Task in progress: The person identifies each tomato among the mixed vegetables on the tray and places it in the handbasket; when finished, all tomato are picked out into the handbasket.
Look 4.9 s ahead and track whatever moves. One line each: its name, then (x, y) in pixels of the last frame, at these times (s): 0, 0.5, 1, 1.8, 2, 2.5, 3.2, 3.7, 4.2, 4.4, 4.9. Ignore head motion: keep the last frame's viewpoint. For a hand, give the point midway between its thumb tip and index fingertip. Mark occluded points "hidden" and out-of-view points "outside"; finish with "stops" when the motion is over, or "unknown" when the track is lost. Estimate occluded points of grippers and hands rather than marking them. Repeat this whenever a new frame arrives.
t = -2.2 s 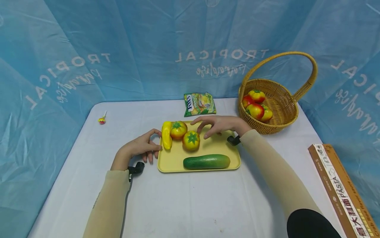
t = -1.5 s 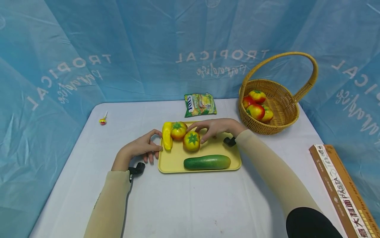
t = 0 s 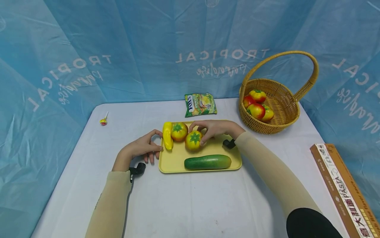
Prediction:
yellow-red tomato with green stem: (194, 140) (202, 130) (227, 116) (263, 104) (268, 101) (277, 100) (273, 95) stops
right hand: (190, 138) (199, 127) (226, 114) (261, 103) (266, 100) (273, 98) (277, 98) (276, 97) (263, 92) (252, 92) (213, 104)

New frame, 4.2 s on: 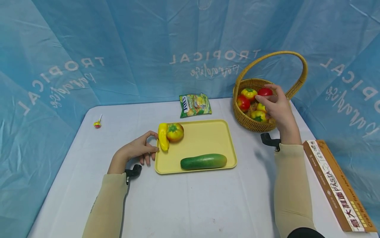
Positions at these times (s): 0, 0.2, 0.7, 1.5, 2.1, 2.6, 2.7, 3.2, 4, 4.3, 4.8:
yellow-red tomato with green stem: (175, 132) (175, 132) (175, 132) (175, 132) (175, 132) (175, 133) (175, 133) (178, 131) (197, 118) (218, 112) (246, 103)
right hand: (256, 91) (246, 91) (208, 104) (177, 123) (173, 127) (171, 128) (171, 128) (175, 127) (195, 115) (216, 109) (245, 101)

